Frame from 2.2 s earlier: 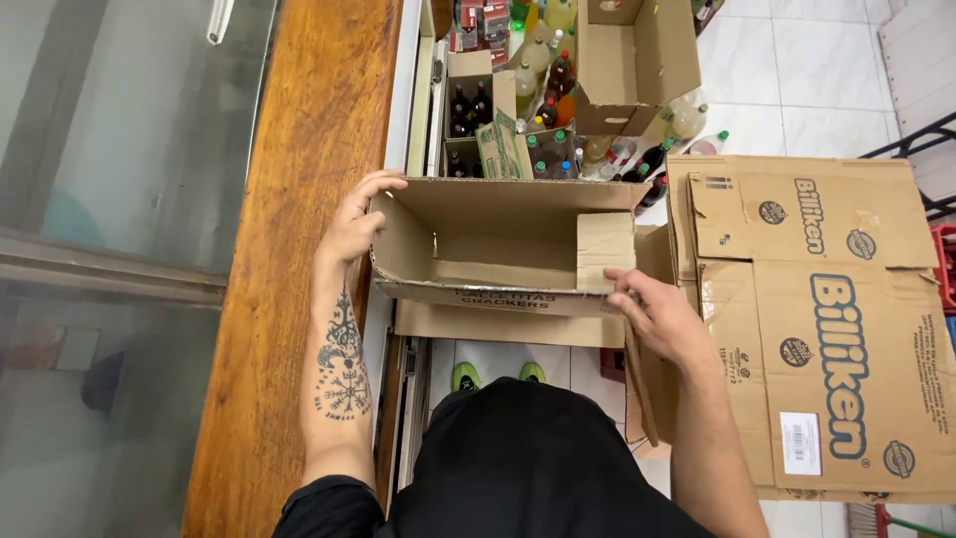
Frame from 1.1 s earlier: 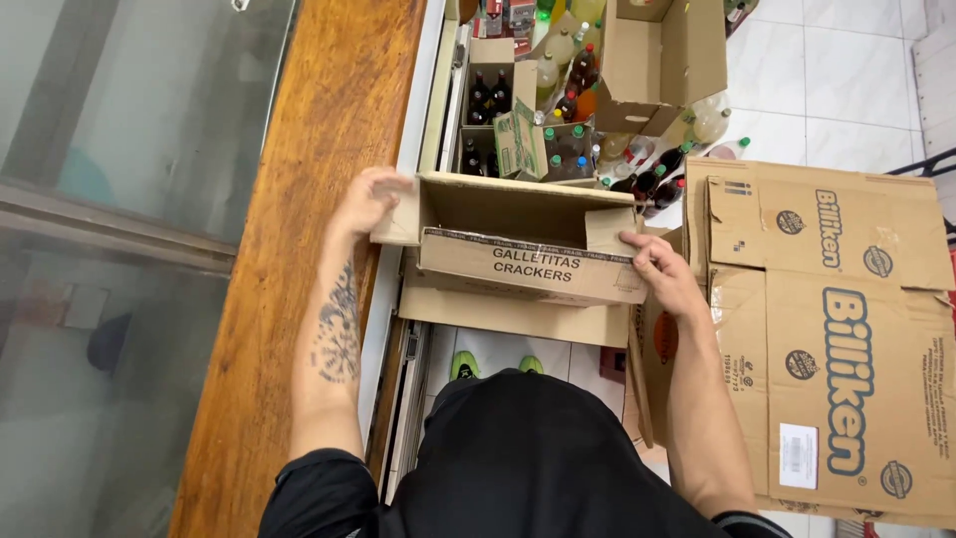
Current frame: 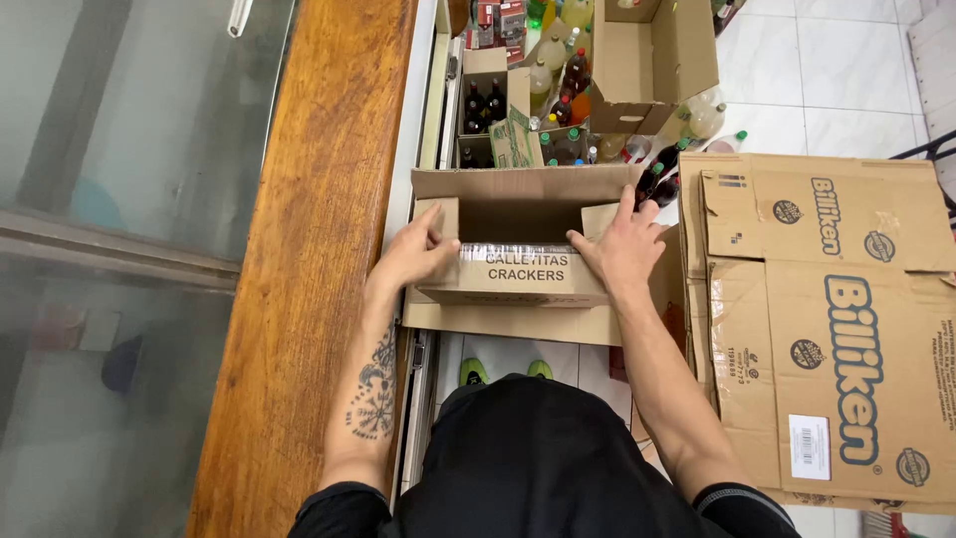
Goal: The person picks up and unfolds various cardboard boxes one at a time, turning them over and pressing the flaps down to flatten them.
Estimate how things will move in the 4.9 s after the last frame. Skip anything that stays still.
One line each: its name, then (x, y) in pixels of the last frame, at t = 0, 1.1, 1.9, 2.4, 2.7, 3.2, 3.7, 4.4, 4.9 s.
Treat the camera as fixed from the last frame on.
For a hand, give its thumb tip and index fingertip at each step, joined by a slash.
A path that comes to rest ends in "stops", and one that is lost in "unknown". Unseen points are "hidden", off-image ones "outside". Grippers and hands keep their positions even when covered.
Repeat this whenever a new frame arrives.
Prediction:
Galletitas Crackers cardboard box: (520, 242) (527, 245) (522, 244) (523, 243) (524, 244) (520, 254) (514, 275) (526, 247) (524, 257)
left hand: (460, 251)/(441, 209) (453, 228)/(442, 198) (598, 238)/(589, 195) (593, 230)/(590, 194) (590, 226)/(589, 197) (519, 214)/(523, 190) (386, 248)/(427, 258) (386, 225)/(407, 228) (370, 239)/(387, 226)
right hand: (573, 239)/(629, 189) (609, 236)/(639, 202) (608, 238)/(638, 205) (599, 239)/(634, 203) (604, 227)/(634, 200) (597, 227)/(627, 213) (628, 240)/(608, 256) (640, 272)/(646, 239) (594, 313)/(624, 283)

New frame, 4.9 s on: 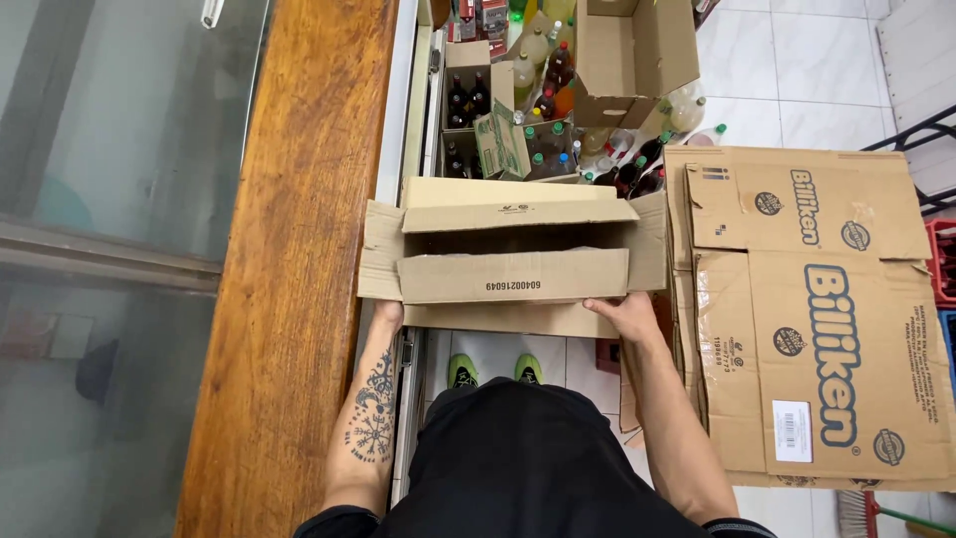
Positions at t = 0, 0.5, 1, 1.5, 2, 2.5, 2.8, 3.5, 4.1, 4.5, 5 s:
left hand: (357, 240)/(374, 225) (390, 221)/(361, 172) (392, 237)/(421, 208) (394, 225)/(421, 183) (397, 224)/(419, 179) (402, 228)/(418, 179) (411, 227)/(425, 184) (448, 201)/(420, 209) (460, 246)/(473, 223) (599, 235)/(564, 215) (580, 236)/(566, 204)
right hand: (584, 308)/(613, 277) (603, 291)/(641, 245) (606, 278)/(633, 238) (588, 270)/(619, 239) (609, 307)/(624, 301) (590, 261)/(616, 272) (583, 242)/(608, 230) (604, 232)/(612, 240) (613, 235)/(617, 249) stops

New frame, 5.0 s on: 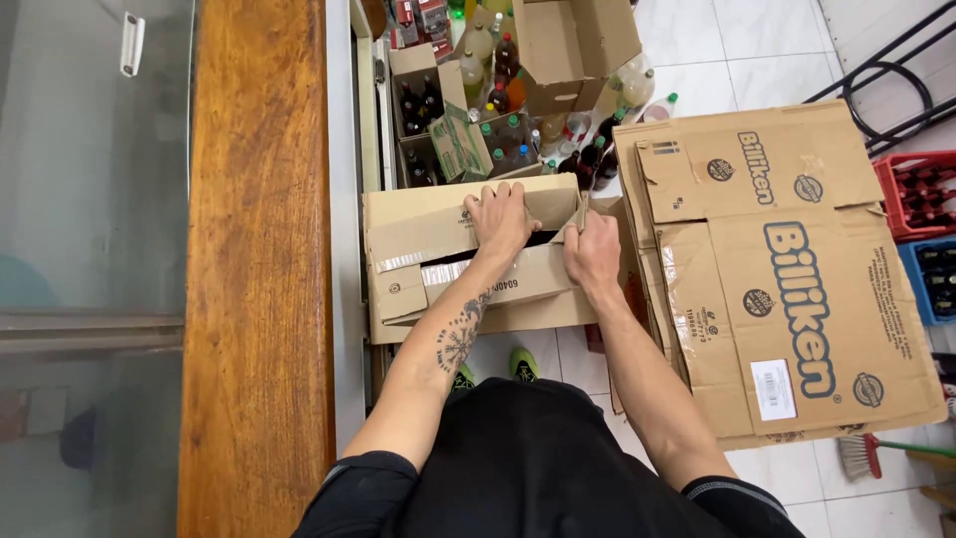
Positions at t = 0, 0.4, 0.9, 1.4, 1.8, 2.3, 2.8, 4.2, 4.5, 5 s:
Galletitas Crackers cardboard box: (481, 260) (480, 256) (484, 254) (479, 252) (491, 204) (250, 338) outside outside outside outside
left hand: (540, 227)/(521, 198) (542, 222)/(525, 192) (435, 237)/(427, 206) (427, 305)/(378, 294) (402, 313)/(336, 279) outside outside outside outside (413, 516)/(388, 535)
right hand: (569, 226)/(579, 233) (541, 216)/(568, 208) (542, 216)/(565, 178) (561, 204)/(567, 172) (612, 159)/(583, 165) (388, 229)/(350, 239) outside outside outside (420, 410)/(403, 393)

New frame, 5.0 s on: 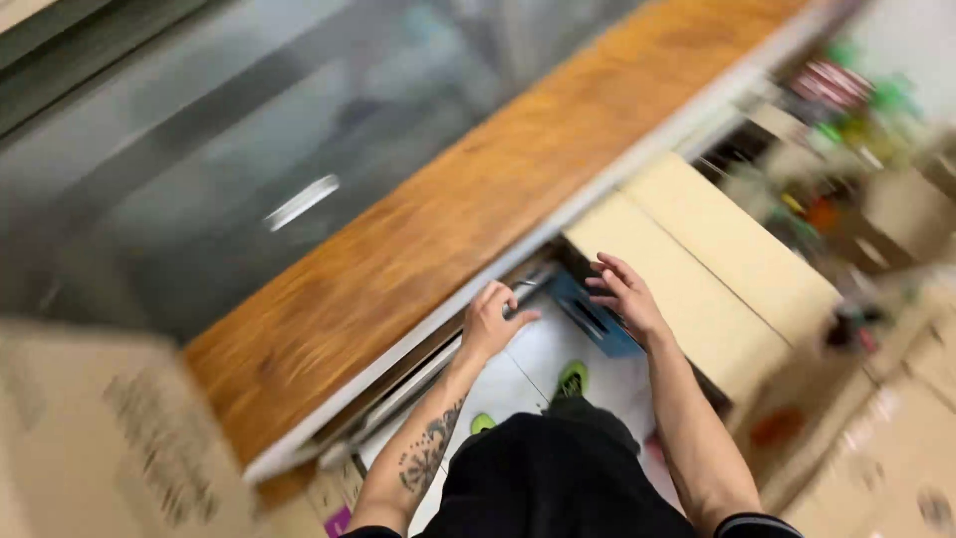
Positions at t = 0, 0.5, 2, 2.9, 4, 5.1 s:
Billiken cardboard box: (881, 441) (881, 441) outside (800, 192) (873, 131) (859, 154)
left hand: (540, 314)/(510, 309) (807, 396)/(793, 370) (784, 188)/(805, 168) (701, 83)/(722, 73) (730, 89)/(776, 76) (779, 132)/(798, 97)
right hand: (606, 271)/(599, 254) (877, 480)/(881, 462) (928, 520)/outside (756, 349)/(766, 328) (845, 297)/(861, 297) (872, 218)/(925, 216)

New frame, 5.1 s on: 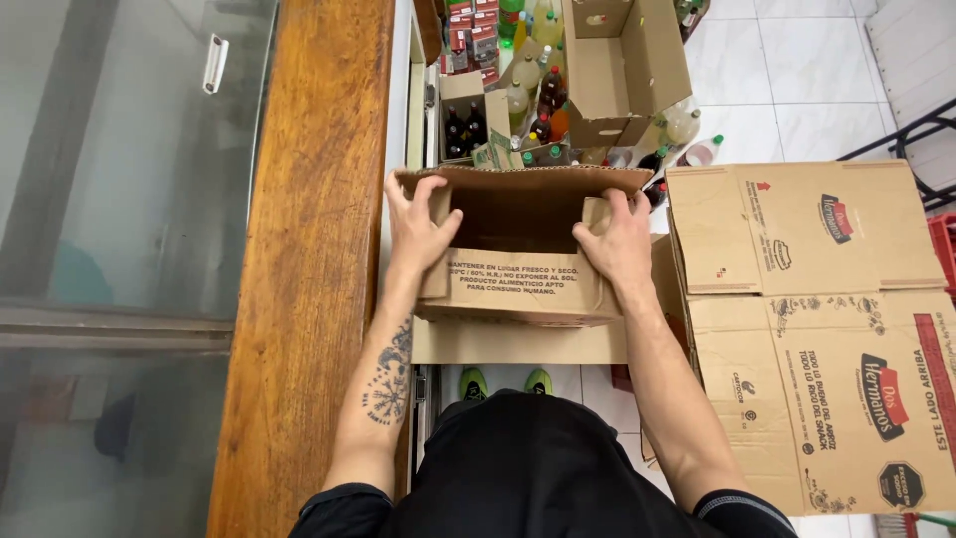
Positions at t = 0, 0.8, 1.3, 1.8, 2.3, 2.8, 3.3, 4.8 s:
left hand: (458, 216)/(444, 184) (467, 234)/(446, 223) (539, 226)/(497, 178) (524, 233)/(493, 187) (605, 213)/(574, 207) (618, 232)/(597, 172) (614, 223)/(601, 203) (473, 201)/(473, 185)
right hand: (576, 229)/(605, 196) (604, 237)/(623, 213) (610, 237)/(626, 216) (609, 241)/(629, 231) (613, 236)/(635, 225) (615, 232)/(640, 225) (618, 230)/(630, 229) (601, 212)/(613, 180)

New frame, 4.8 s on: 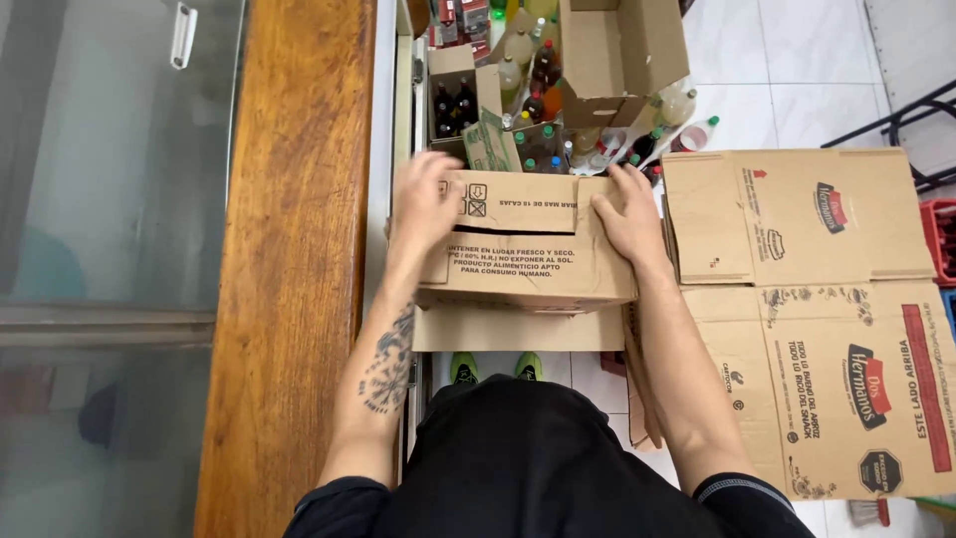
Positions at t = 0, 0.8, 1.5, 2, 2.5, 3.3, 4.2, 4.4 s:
Billiken cardboard box: (520, 239) (522, 206) (515, 255) (508, 257) (507, 257) (514, 267) stops
left hand: (462, 185)/(462, 168) (351, 202)/(377, 211) (392, 243)/(385, 225) (404, 234)/(424, 193) (413, 238)/(429, 198) (453, 221)/(439, 225) (450, 249)/(478, 246) (451, 246)/(475, 246)
right hand: (595, 198)/(608, 164) (674, 225)/(652, 220) (586, 303)/(647, 243) (584, 329)/(608, 325) (571, 264)/(589, 247) (591, 256)/(615, 222) (614, 264)/(633, 223) (612, 262)/(622, 219)

